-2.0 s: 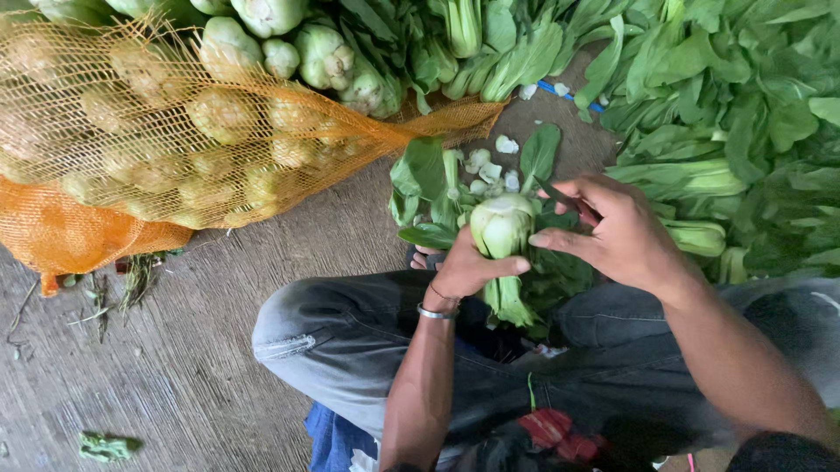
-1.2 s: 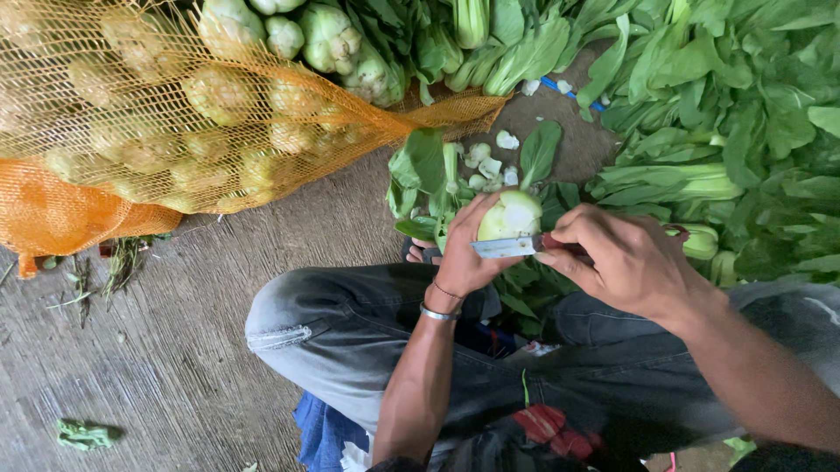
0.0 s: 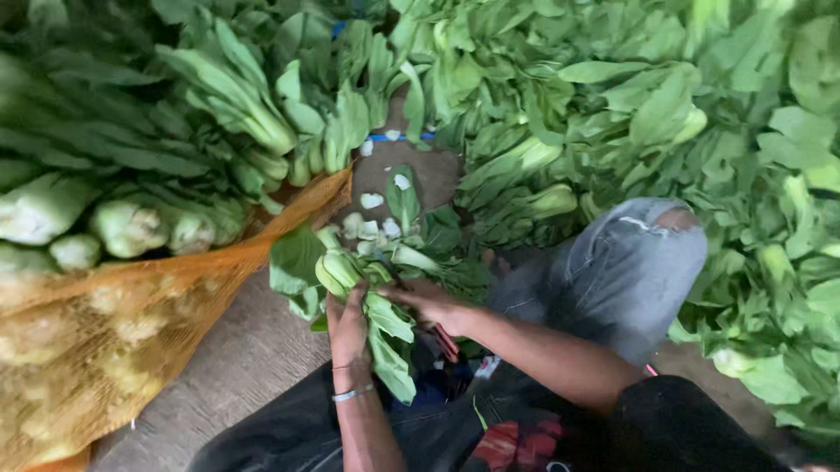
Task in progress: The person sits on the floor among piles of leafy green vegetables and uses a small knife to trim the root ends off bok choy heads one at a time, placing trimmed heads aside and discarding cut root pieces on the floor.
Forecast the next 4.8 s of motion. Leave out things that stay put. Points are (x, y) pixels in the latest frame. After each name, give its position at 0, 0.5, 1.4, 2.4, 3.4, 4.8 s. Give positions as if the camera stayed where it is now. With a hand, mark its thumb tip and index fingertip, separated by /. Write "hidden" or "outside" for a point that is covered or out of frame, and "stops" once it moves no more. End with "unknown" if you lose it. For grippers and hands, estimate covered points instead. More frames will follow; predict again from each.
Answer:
small red-handled knife: (442, 340) (438, 331) (431, 268) (358, 155) (413, 240) (408, 278)
bok choy head: (361, 295) (399, 288) hidden hidden hidden hidden
bok choy head: hidden hidden hidden (293, 118) (391, 263) (380, 266)
left hand: (359, 281)/(352, 267) (373, 279)/(358, 280) (373, 265)/(355, 257) (357, 257)/(332, 252) (428, 282)/(369, 261) (404, 286)/(357, 253)
right hand: (385, 293)/(388, 294) (417, 270)/(413, 283) (383, 231)/(380, 225) (321, 132)/(325, 142) (393, 280)/(397, 243) (420, 289)/(422, 260)

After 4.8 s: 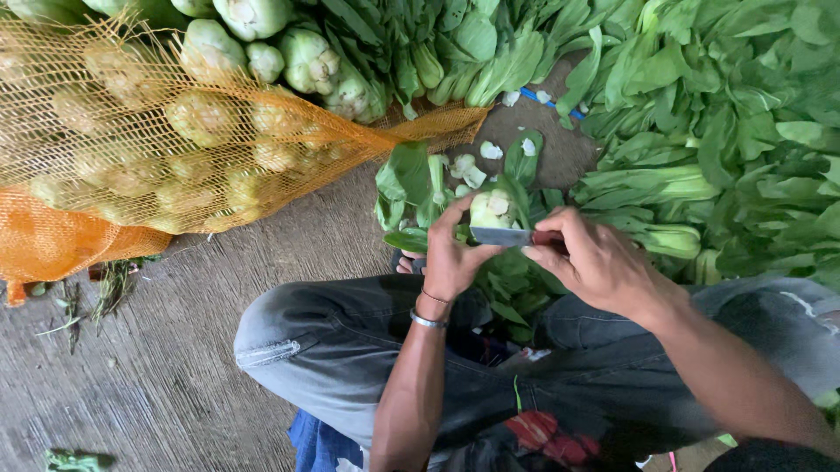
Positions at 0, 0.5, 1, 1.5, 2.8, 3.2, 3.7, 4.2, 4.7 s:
small red-handled knife: (525, 237) (513, 242) (527, 243) (573, 218) (611, 189) (532, 274) (528, 258) (533, 261) (582, 238)
bok choy head: (495, 214) (494, 222) (501, 235) (501, 244) (522, 265) (502, 246) (507, 254) (512, 259) (493, 248)
left hand: (509, 243)/(480, 192) (506, 248)/(479, 202) (504, 258)/(479, 211) (517, 263)/(484, 216) (530, 289)/(539, 240) (522, 272)/(519, 226) (523, 289)/(529, 243) (521, 292)/(521, 246) (514, 262)/(505, 227)
right hand: (532, 253)/(548, 228) (522, 257)/(532, 232) (535, 255)/(544, 231) (573, 226)/(582, 208) (576, 193)/(587, 166) (550, 284)/(561, 258) (543, 272)/(555, 250) (553, 271)/(564, 250) (568, 227)/(552, 232)

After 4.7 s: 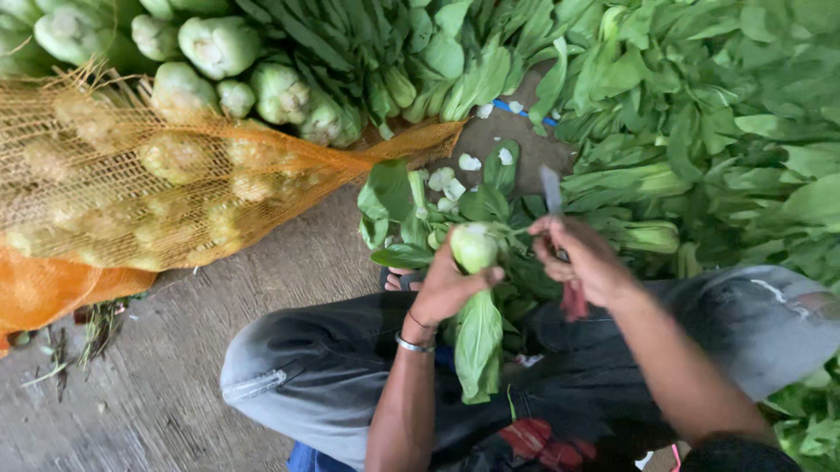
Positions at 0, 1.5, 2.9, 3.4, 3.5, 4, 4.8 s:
small red-handled knife: (562, 243) (825, 327) (420, 152) (392, 159) (391, 155) (470, 167) (546, 237)
bok choy head: (475, 260) outside hidden hidden hidden hidden hidden
bok choy head: hidden hidden hidden hidden hidden (416, 77) (470, 254)
bok choy head: hidden hidden hidden (404, 88) (402, 85) (452, 77) (485, 223)
left hand: (496, 272)/(486, 238) (441, 232)/(437, 222) (451, 225)/(444, 216) (438, 225)/(431, 216) (440, 224)/(433, 215) (445, 216)/(433, 207) (508, 279)/(478, 225)
right hand: (547, 233)/(533, 239) outside (398, 89)/(413, 97) (385, 94)/(417, 82) (382, 95)/(416, 78) (444, 101)/(469, 89) (539, 256)/(539, 220)

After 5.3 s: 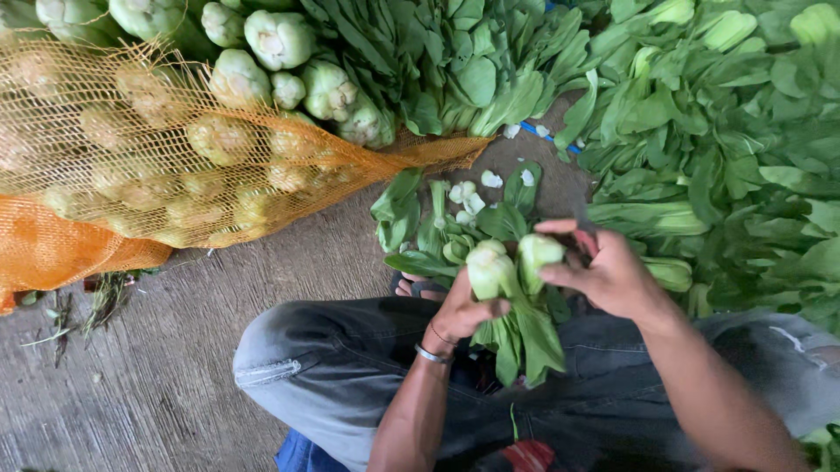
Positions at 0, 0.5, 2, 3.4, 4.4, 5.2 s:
small red-handled knife: (584, 243) (587, 256) (538, 297) (520, 304) (533, 291) (558, 268)
bok choy head: (491, 273) (503, 286) (468, 281) (505, 280) (507, 289) (517, 300)
bok choy head: (538, 260) (544, 263) (516, 290) (539, 265) hidden (560, 327)
left hand: (509, 308)/(517, 247) (525, 310)/(509, 256) (492, 319)/(498, 272) (522, 307)/(505, 257) (521, 318)/(512, 267) (528, 336)/(516, 274)
right hand: (542, 277)/(538, 229) (543, 294)/(546, 243) (553, 298)/(557, 263) (538, 319)/(549, 294) (556, 299)/(557, 270) (543, 322)/(524, 279)

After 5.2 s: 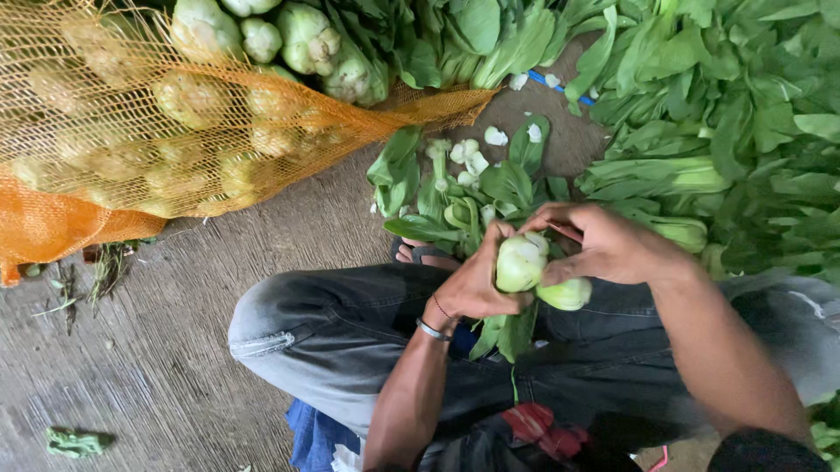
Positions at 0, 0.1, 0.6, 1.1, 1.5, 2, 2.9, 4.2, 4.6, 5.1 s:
small red-handled knife: (564, 231) (563, 228) (620, 170) (634, 246) (523, 255) (508, 316) outside (430, 84) (344, 23) (337, 28)
bok choy head: (520, 264) (516, 262) (495, 248) (488, 244) (472, 255) (467, 237) outside hidden hidden hidden
bok choy head: (564, 291) (564, 290) (547, 245) (521, 245) (506, 244) (493, 242) outside hidden hidden hidden
left hand: (531, 301)/(520, 237) (531, 295)/(516, 233) (489, 235)/(521, 206) (474, 225)/(513, 202) (457, 227)/(486, 197) (465, 245)/(468, 222) (489, 227)/(484, 207) (440, 194)/(435, 190) (427, 193)/(424, 193) (429, 187)/(426, 187)
right hand: (546, 288)/(527, 243) (534, 281)/(529, 240) (579, 178)/(588, 190) (624, 163)/(647, 164) (504, 258)/(508, 233) (489, 250)/(477, 241) outside (396, 100)/(413, 77) (325, 80)/(338, 4) (327, 72)/(323, 1)

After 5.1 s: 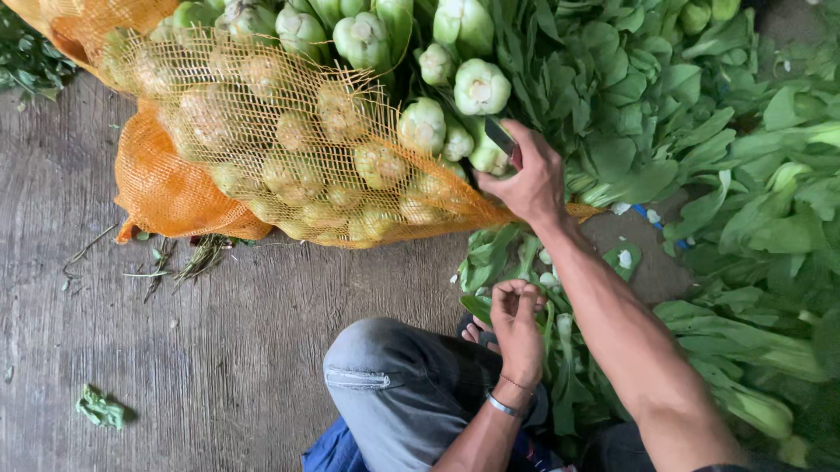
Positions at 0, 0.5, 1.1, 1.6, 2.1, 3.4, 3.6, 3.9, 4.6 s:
small red-handled knife: (505, 142) (606, 189) (722, 352) (705, 378) (690, 374) (747, 411) (720, 383) (711, 389) (706, 383)
large bok choy head: (496, 181) (548, 178) (694, 235) (642, 376) (614, 357) (582, 323) (579, 362) (601, 362) (608, 395)
left hand: (529, 289)/(525, 287) (535, 283)/(520, 270) (540, 280)/(512, 260) (634, 417)/(629, 329) (602, 390)/(604, 314) (603, 365)/(579, 310) (571, 352)/(578, 314) (612, 406)/(604, 335) (597, 422)/(633, 386)
right hand: (479, 170)/(505, 121) (555, 215)/(589, 160) (746, 280)/(759, 269) (656, 409)/(664, 346) (633, 395)/(656, 361) (703, 413)/(715, 402) (712, 399)/(725, 383) (660, 402)/(670, 357) (674, 385)/(667, 383)

